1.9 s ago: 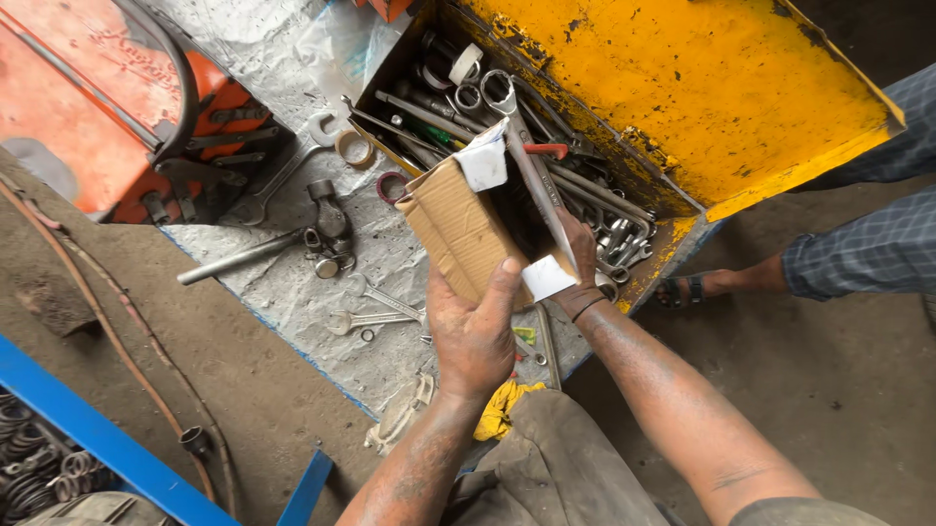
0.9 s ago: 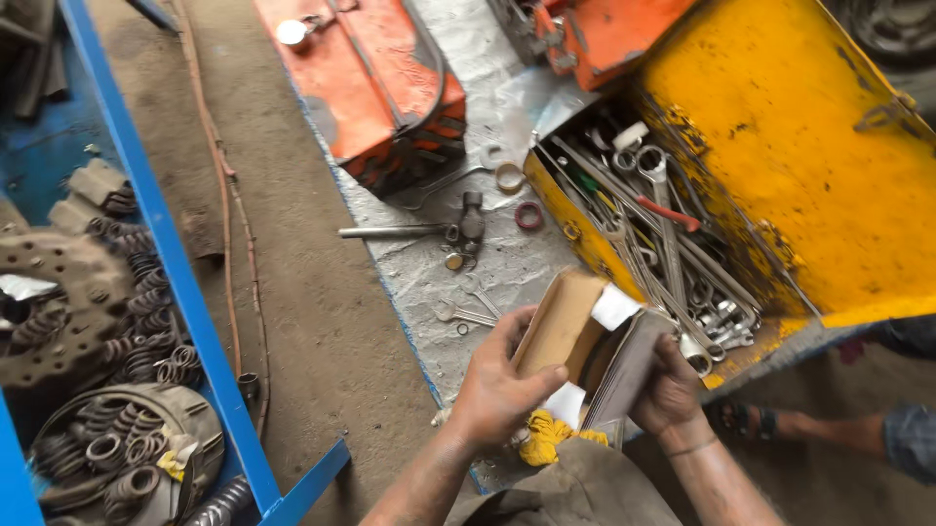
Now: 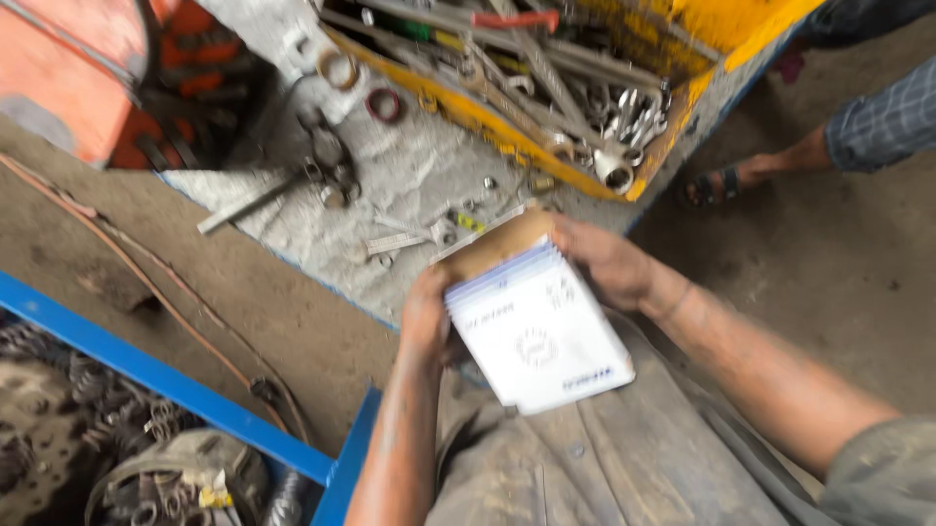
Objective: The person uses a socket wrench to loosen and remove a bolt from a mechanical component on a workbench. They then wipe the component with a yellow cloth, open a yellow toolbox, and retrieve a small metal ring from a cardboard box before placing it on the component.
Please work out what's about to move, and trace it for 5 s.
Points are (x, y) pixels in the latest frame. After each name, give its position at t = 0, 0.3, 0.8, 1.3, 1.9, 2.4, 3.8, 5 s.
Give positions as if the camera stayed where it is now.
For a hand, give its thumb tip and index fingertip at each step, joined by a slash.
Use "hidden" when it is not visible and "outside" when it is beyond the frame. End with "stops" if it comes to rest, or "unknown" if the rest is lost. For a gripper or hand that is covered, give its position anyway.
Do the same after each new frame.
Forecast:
white cardboard repair kit box: (534, 319) (539, 309) (539, 316) (468, 311) (243, 330) (266, 323) (317, 316) (458, 351)
small shiny metal cap: (490, 184) (490, 184) (490, 184) (490, 184) (490, 184) (490, 184) (428, 193) hidden
left hand: (449, 280)/(458, 283) (465, 273)/(476, 244) (469, 282)/(495, 254) (374, 302)/(405, 285) (157, 393)/(170, 336) (191, 378)/(207, 332) (282, 368)/(298, 335) (399, 346)/(404, 315)
right hand: (556, 227)/(519, 232) (566, 227)/(536, 225) (568, 232)/(542, 239) (518, 228)/(491, 253) (513, 326)/(522, 325) (478, 279)/(483, 268) (431, 198)/(428, 187) (433, 297)/(429, 289)

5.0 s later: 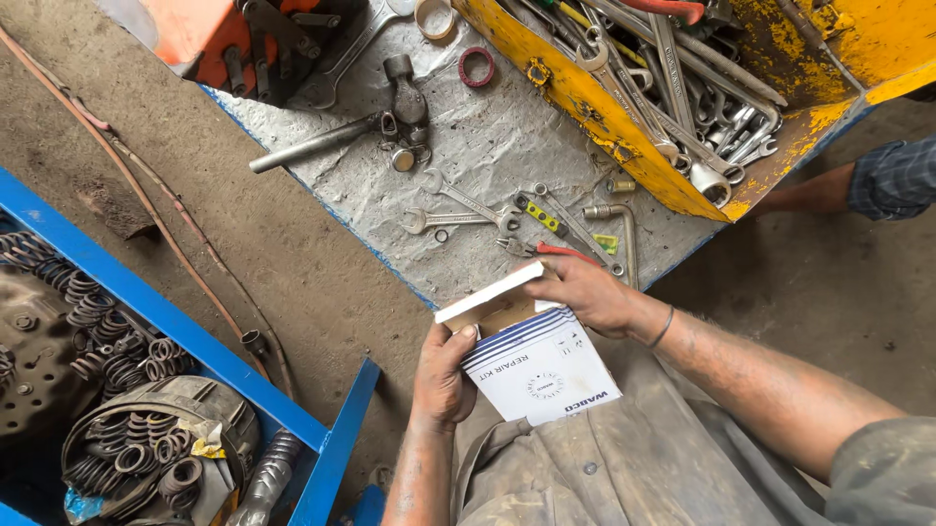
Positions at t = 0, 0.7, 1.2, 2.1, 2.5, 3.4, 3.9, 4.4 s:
white cardboard repair kit box: (529, 348) (551, 353) (559, 365) (162, 479) hidden hidden hidden hidden
beige tape roll: (436, 19) (436, 19) (436, 19) (436, 19) (436, 19) (436, 19) (454, 25) (560, 125)
red tape roll: (477, 67) (477, 67) (477, 67) (477, 67) (477, 67) (477, 67) (517, 89) (561, 113)
large open-ended spanner: (355, 51) (355, 51) (355, 51) (355, 51) (355, 51) (355, 51) (390, 56) (404, 62)
left hand: (469, 331)/(471, 300) (475, 305)/(497, 302) (489, 316)/(508, 315) outside (178, 506)/(204, 494) (451, 158)/(438, 151) (370, 68)/(361, 38) (391, 68)/(376, 54)
right hand: (521, 288)/(505, 278) (556, 293)/(542, 285) (570, 285)/(544, 298) (576, 252)/(568, 235) (533, 331)/(528, 317) (550, 209)/(549, 195) (460, 72)/(454, 49) (540, 158)/(543, 128)

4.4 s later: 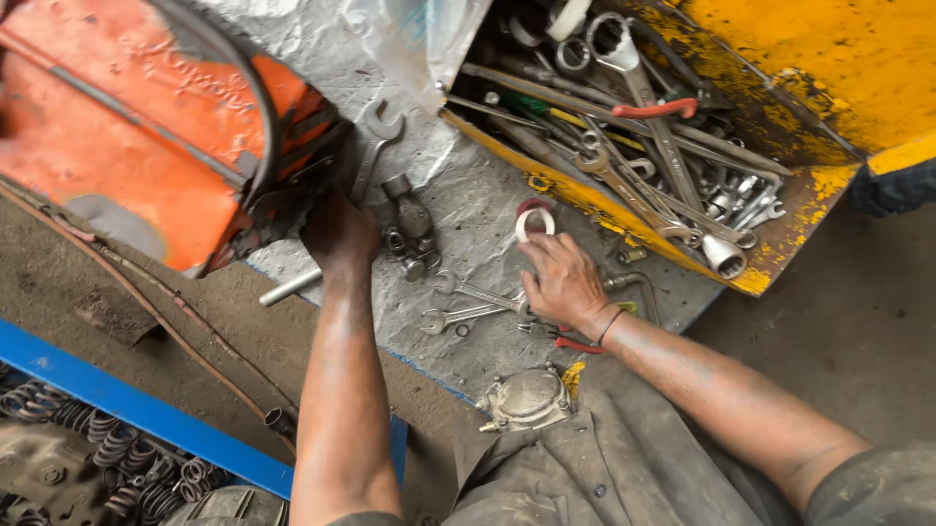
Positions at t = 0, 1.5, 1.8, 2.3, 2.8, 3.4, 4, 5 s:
beige tape roll: (535, 225) (518, 286) (515, 316) (501, 318) hidden hidden hidden hidden
red tape roll: (534, 209) (500, 293) (497, 311) (496, 321) hidden hidden hidden hidden
white tape roll: (569, 16) (569, 16) (569, 16) (569, 16) (569, 16) outside outside (507, 318)
left hand: (360, 199)/(342, 188) (478, 295)/(477, 291) (487, 310)/(485, 306) (497, 329)/(486, 310) (387, 333)/(362, 318) (523, 366)/(524, 350) (482, 342)/(480, 327) (485, 341)/(489, 300)
right hand: (523, 273)/(521, 242) (517, 283)/(504, 270) (506, 300)/(498, 293) (510, 315)/(497, 299) (530, 316)/(524, 309) outside (497, 54)/(486, 34) (517, 357)/(501, 342)

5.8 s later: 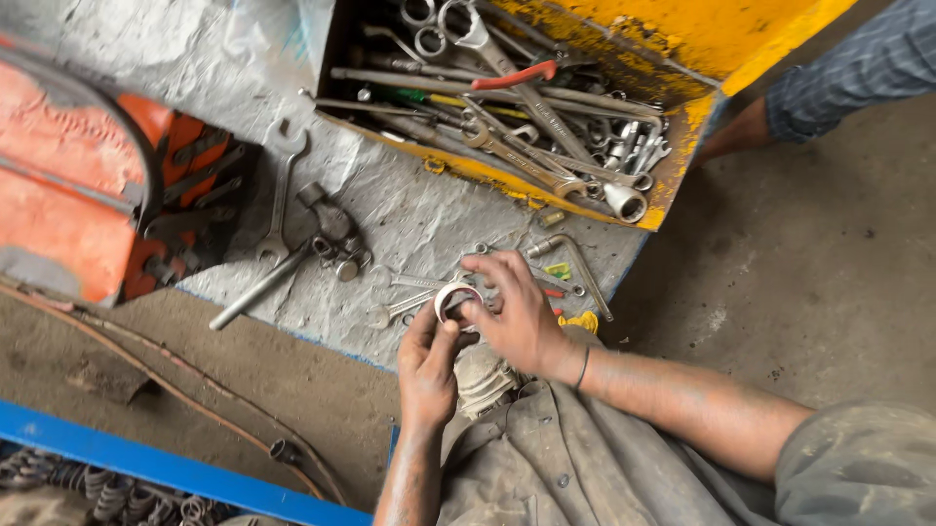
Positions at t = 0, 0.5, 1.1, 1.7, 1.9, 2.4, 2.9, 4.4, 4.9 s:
yellow cloth: (581, 321) (581, 321) (581, 321) (581, 321) (581, 321) (556, 325) (554, 302) (460, 277) (459, 298)
white tape roll: (459, 305) (454, 384) hidden hidden hidden hidden hidden hidden hidden
small silver open-ended spanner: (415, 281) (415, 281) (415, 281) (415, 281) (415, 281) (415, 281) (437, 279) (303, 195) (303, 195)
left hand: (451, 323)/(453, 295) (456, 410)/(471, 381) (498, 468)/(490, 440) (477, 467)/(472, 469) (501, 455)/(498, 449) (483, 456)/(477, 399) (426, 290)/(426, 275) (430, 254)/(440, 257) (465, 309)/(443, 302)
right hand: (472, 308)/(465, 280) (496, 364)/(473, 349) (552, 283)/(550, 268) (556, 289)/(554, 280) (556, 291)/(555, 281) (581, 330)/(567, 309) (582, 315)/(587, 297) (485, 329)/(463, 298) (517, 272)/(524, 239)

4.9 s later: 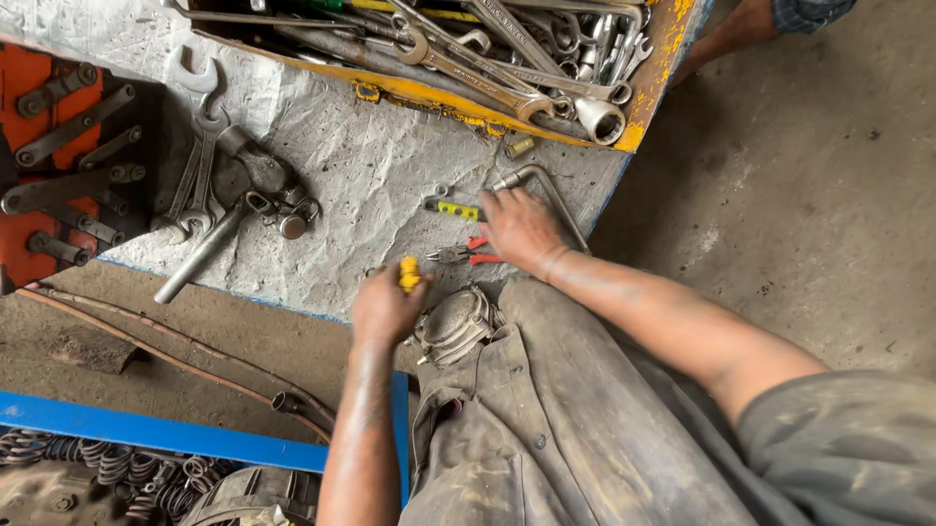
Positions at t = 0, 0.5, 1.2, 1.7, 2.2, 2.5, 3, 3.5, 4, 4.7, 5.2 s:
yellow metal toolbox with hinged lid: (446, 61) (446, 61) (446, 61) (446, 61) (446, 61) (446, 61) (446, 61) (446, 61) outside outside (448, 15)
yellow cloth: (409, 273) (420, 272) (381, 105) (428, 127) (477, 257) (442, 265) (442, 268) (430, 284) (421, 298) (393, 211) (443, 163)
red-handled pliers: (471, 251) (468, 259) (457, 105) (429, 81) (429, 81) (429, 81) (429, 81) (429, 81) (429, 81) hidden hidden
yellow and black utility knife: (458, 210) (442, 207) (438, 14) (438, 14) (438, 14) (438, 14) (438, 14) (438, 14) (438, 14) hidden hidden
long silver ring spanner: (490, 206) (451, 203) outside (451, 11) (410, 233) (391, 232) (394, 234) (378, 241) (355, 248) (331, 157) (386, 107)
short brass-coloured socket: (519, 146) (519, 146) (519, 146) (519, 146) (519, 146) (519, 146) (585, 131) (695, 105) hidden hidden hidden
left hand: (428, 278)/(405, 271) (449, 273)/(440, 257) (376, 125)/(370, 101) (413, 151)/(400, 109) (400, 201)/(425, 221) (391, 216)/(409, 231) (404, 225)/(416, 236) (383, 232)/(397, 244) (370, 246)/(387, 262) (363, 167)/(370, 183) (434, 108)/(428, 127)
right hand: (481, 231)/(486, 193) (465, 228)/(470, 206) (526, 6)/outside (466, 41)/(470, 28) (490, 203)/(485, 195) (533, 187)/(533, 165) (498, 205)/(493, 192) (664, 127)/(666, 116) outside (555, 233)/(558, 230) (532, 207)/(535, 204)

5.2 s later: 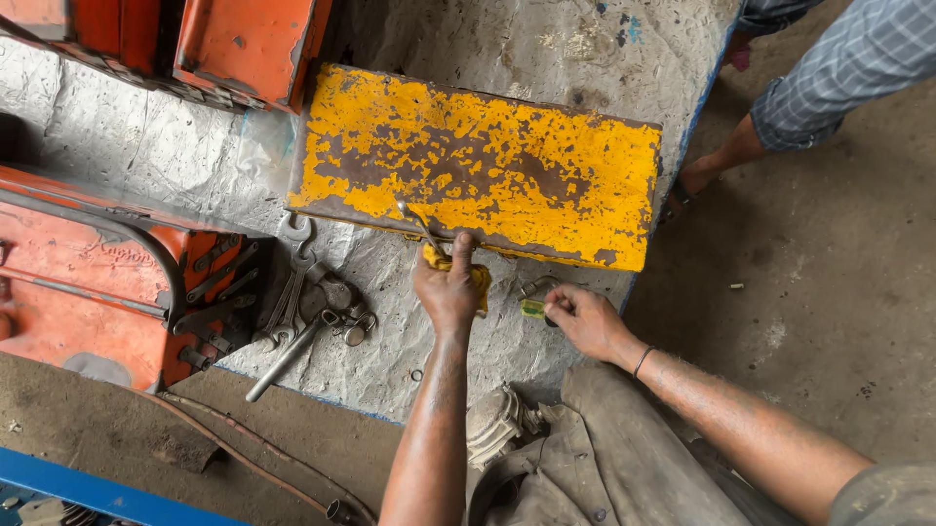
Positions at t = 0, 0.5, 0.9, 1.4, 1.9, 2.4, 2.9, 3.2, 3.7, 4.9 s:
yellow metal toolbox with hinged lid: (475, 172) (486, 171) (487, 165) (487, 175) (513, 150) (506, 121) (490, 119) (481, 148) (483, 158) (483, 158)
yellow cloth: (461, 278) (455, 256) (471, 298) (455, 254) (431, 236) (413, 237) (419, 248) (427, 273) (396, 371) (431, 317)
long silver ring spanner: (429, 235) (458, 233) (453, 227) (462, 229) (521, 80) (541, 74) (534, 81) (513, 154) (443, 297) (457, 248)
left hand: (463, 236)/(460, 248) (482, 236)/(470, 249) (477, 240)/(479, 259) (472, 246)/(469, 245) (506, 149)/(499, 155) (507, 149)/(498, 150) (498, 153)/(492, 160) (488, 220)/(484, 221) (438, 324)/(433, 319) (369, 302)/(345, 317)
right hand: (549, 308)/(552, 305) (563, 308)/(566, 306) (564, 312)/(566, 309) (563, 328)/(566, 323) (532, 297)/(537, 290) (347, 209)/(344, 199) (389, 189)/(386, 178) (479, 280)/(480, 269) (548, 335)/(547, 327) (530, 321)/(530, 316)

